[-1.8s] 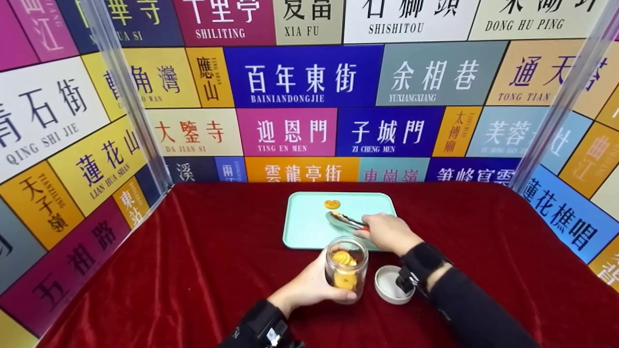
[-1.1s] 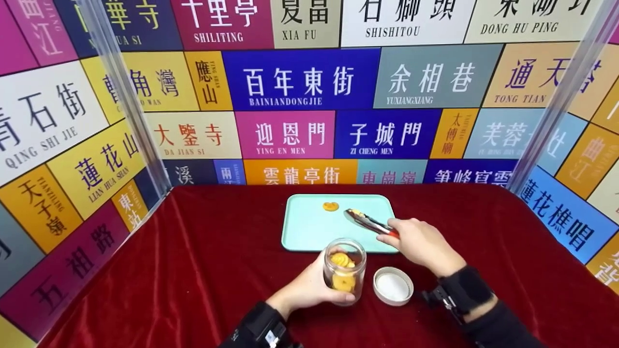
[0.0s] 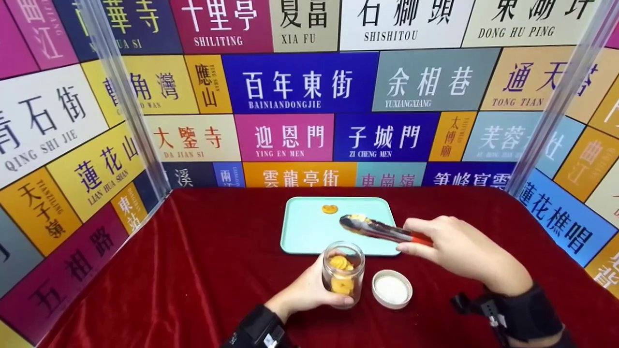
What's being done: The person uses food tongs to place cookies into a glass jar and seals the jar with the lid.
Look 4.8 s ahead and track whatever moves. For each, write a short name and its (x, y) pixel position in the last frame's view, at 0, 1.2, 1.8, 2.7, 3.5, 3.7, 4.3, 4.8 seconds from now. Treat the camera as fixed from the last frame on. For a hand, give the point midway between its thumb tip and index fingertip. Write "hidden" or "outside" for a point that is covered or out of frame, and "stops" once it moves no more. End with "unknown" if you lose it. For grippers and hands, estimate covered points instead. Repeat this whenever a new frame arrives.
metal food tongs with red handles: (395, 234) (384, 252) (385, 248) (403, 228) (378, 235) (370, 226) (348, 216) (347, 215)
small round golden cookie: (359, 217) (347, 241) (351, 265) stops
right hand: (410, 242) (400, 258) (397, 255) (412, 236) (387, 235) (380, 226) (359, 213) (357, 213)

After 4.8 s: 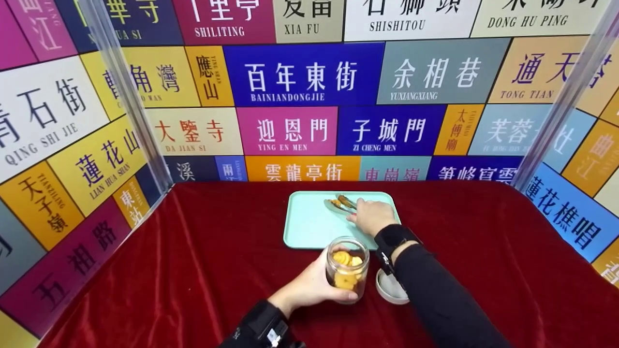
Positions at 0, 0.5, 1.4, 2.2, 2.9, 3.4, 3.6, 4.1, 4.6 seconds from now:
metal food tongs with red handles: (351, 210) (354, 210) (371, 214) (386, 223) (399, 213) (393, 224) (388, 236) (384, 251) (386, 249)
small round golden cookie: (338, 203) (342, 203) (354, 205) (361, 209) (373, 204) (361, 220) (352, 232) (346, 241) (346, 238)
right hand: (361, 207) (363, 210) (380, 217) (396, 229) (410, 220) (404, 231) (399, 242) (396, 256) (398, 255)

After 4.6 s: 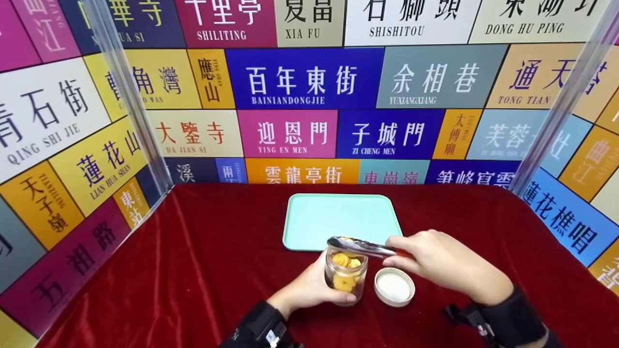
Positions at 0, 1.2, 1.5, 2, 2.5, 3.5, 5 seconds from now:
metal food tongs with red handles: (384, 251) (380, 251) (386, 247) (419, 215) (441, 217) (445, 239) (446, 249)
right hand: (396, 257) (389, 253) (392, 248) (424, 218) (447, 224) (449, 243) (405, 255)

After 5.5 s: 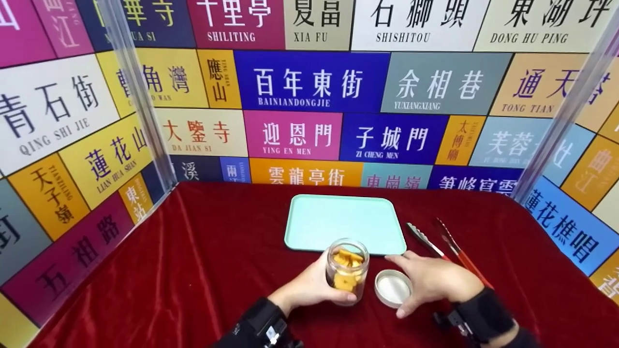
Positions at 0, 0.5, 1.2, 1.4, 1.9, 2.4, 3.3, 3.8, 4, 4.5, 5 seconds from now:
round white jar lid: (394, 288) (391, 288) (402, 255) (395, 254) (392, 255) (392, 253) (389, 250) (379, 247) (369, 243) (355, 247) (348, 251)
right hand: (396, 280) (396, 289) (402, 252) (394, 254) (390, 254) (388, 254) (387, 249) (373, 244) (366, 238) (353, 244) (346, 246)

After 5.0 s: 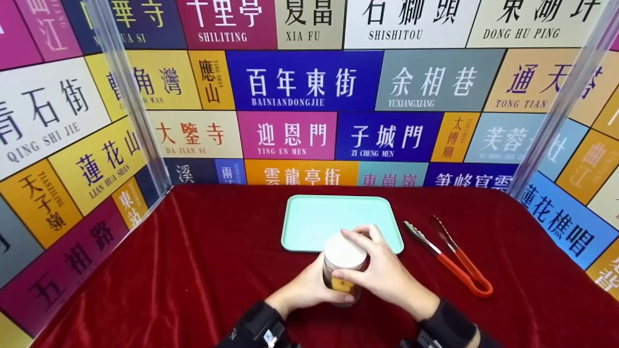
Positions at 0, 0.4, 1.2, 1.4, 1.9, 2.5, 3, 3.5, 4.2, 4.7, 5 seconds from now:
right hand: (343, 246) (342, 248) (358, 247) stops

